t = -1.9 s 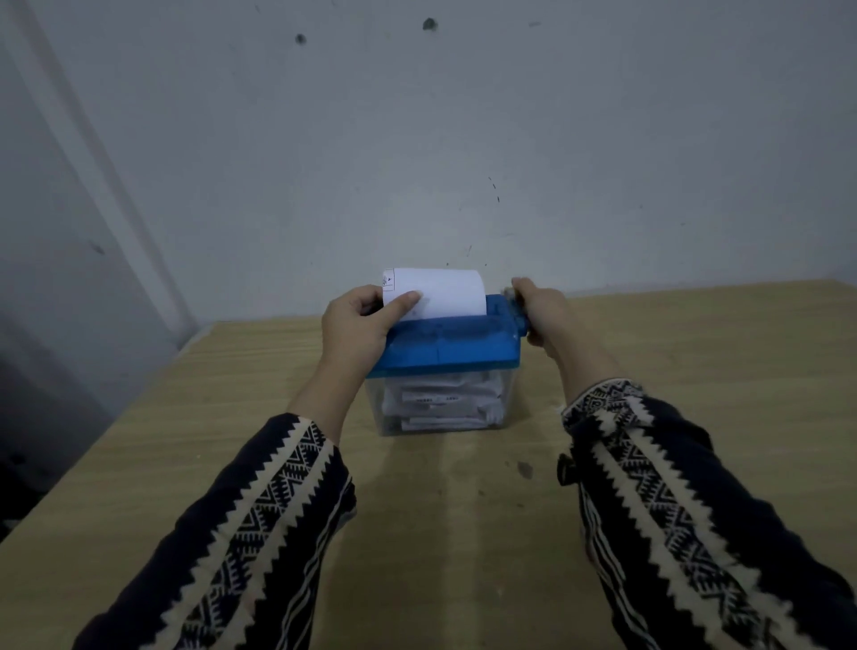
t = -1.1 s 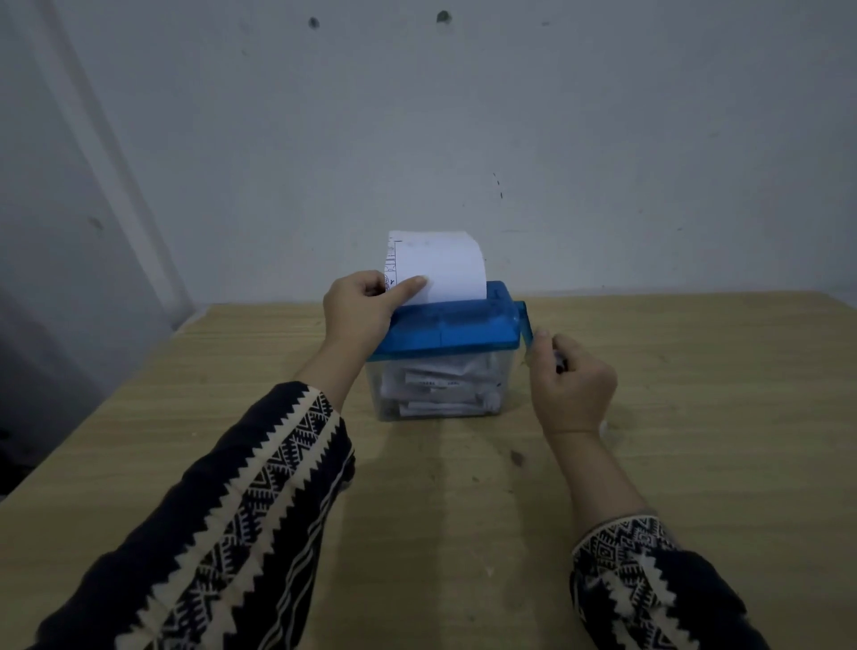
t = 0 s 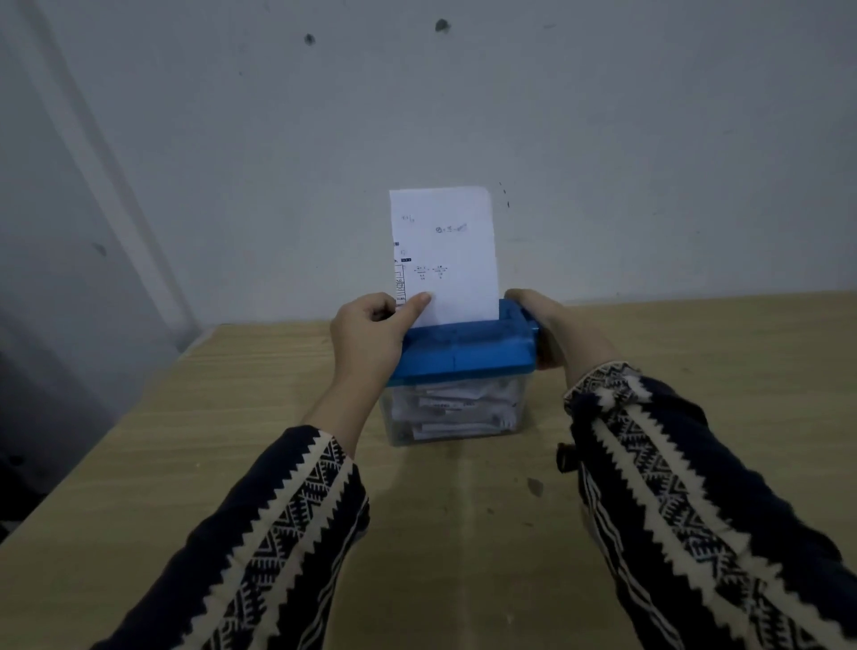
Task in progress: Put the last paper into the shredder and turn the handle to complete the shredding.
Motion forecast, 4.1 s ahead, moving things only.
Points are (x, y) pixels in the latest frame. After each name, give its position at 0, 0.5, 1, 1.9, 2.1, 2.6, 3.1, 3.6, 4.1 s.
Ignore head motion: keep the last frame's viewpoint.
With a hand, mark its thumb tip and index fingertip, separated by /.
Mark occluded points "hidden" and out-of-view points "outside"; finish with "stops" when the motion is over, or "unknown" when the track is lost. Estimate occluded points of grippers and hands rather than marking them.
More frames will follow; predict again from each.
white paper sheet with handwriting: (445, 256) (446, 268) (445, 270) (447, 265) (446, 263) (453, 270) (458, 281) (457, 284) (457, 289)
left hand: (425, 291)/(390, 335) (421, 286)/(401, 328) (422, 285)/(405, 326) (428, 289)/(407, 325) (425, 288)/(404, 324) (429, 287)/(409, 322) stops
right hand: (493, 314)/(504, 335) (521, 335)/(513, 361) (521, 331)/(531, 371) (556, 354)/(556, 329) (558, 337)/(546, 319) (548, 252)/(530, 289) (536, 342)/(521, 367) (534, 343)/(548, 395) (571, 316)/(568, 324)

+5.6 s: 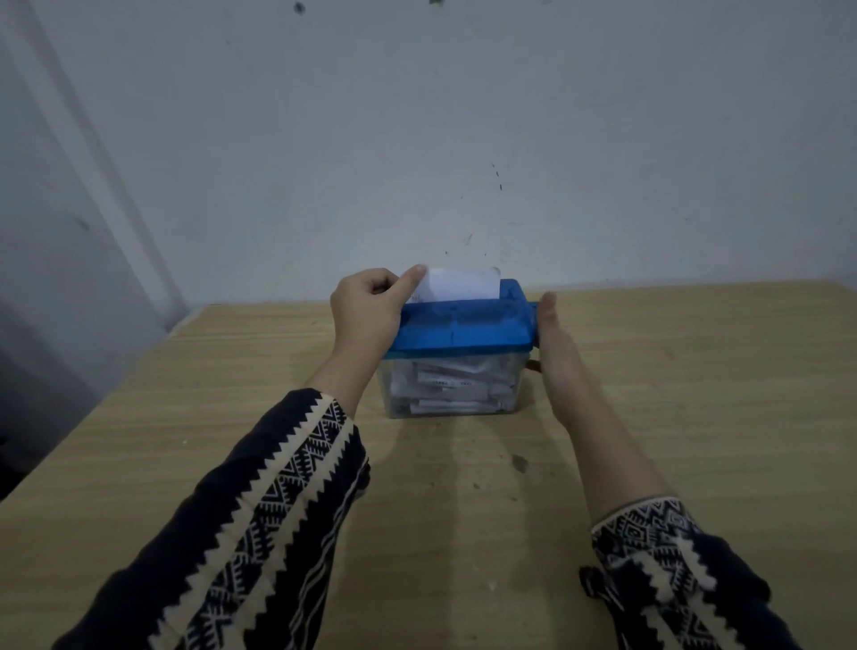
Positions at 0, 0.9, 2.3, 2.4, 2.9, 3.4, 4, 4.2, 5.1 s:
left hand: (420, 264)/(403, 306) (423, 267)/(407, 304) (425, 264)/(419, 293) (424, 263)/(422, 291) (421, 267)/(427, 289) (420, 268)/(427, 288) (417, 267)/(425, 288) (417, 267)/(424, 288) (413, 316)/(400, 328)
right hand: (541, 291)/(503, 314) (518, 313)/(547, 328) (546, 224)/(542, 273) (540, 230)/(537, 277) (531, 276)/(536, 291) (520, 298)/(535, 311) (562, 335)/(537, 369) (520, 349)/(532, 372) (504, 373)/(530, 355)

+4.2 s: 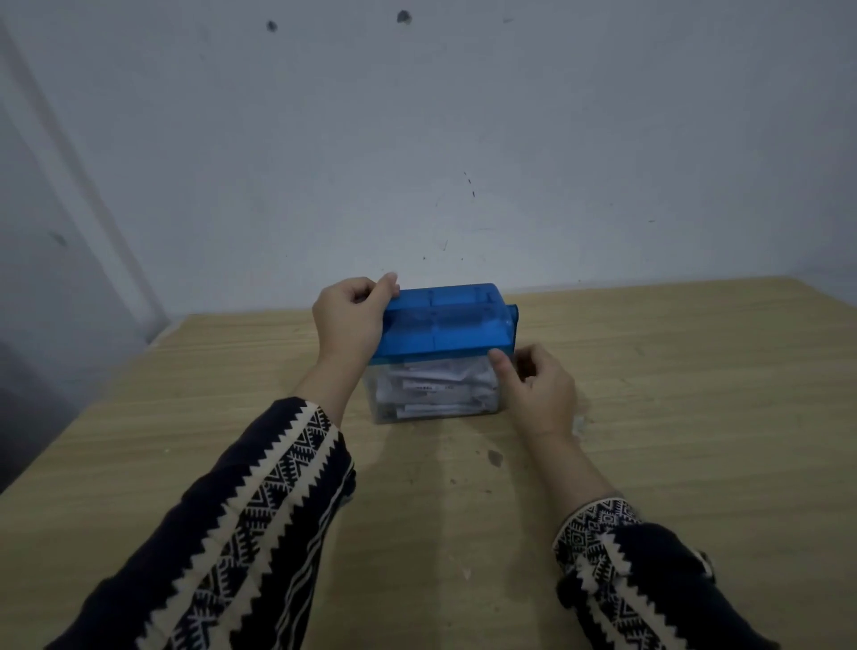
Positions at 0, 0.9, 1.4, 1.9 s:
hand-crank paper shredder with blue lid and clear bin: (437, 352) (434, 348) (468, 324) (529, 289)
left hand: (390, 271)/(398, 291) (385, 318)/(376, 331) (420, 295)/(408, 315) (490, 264)/(475, 283)
right hand: (489, 347)/(504, 370) (475, 371)/(502, 353) (512, 340)/(525, 345) (575, 309)/(586, 311)

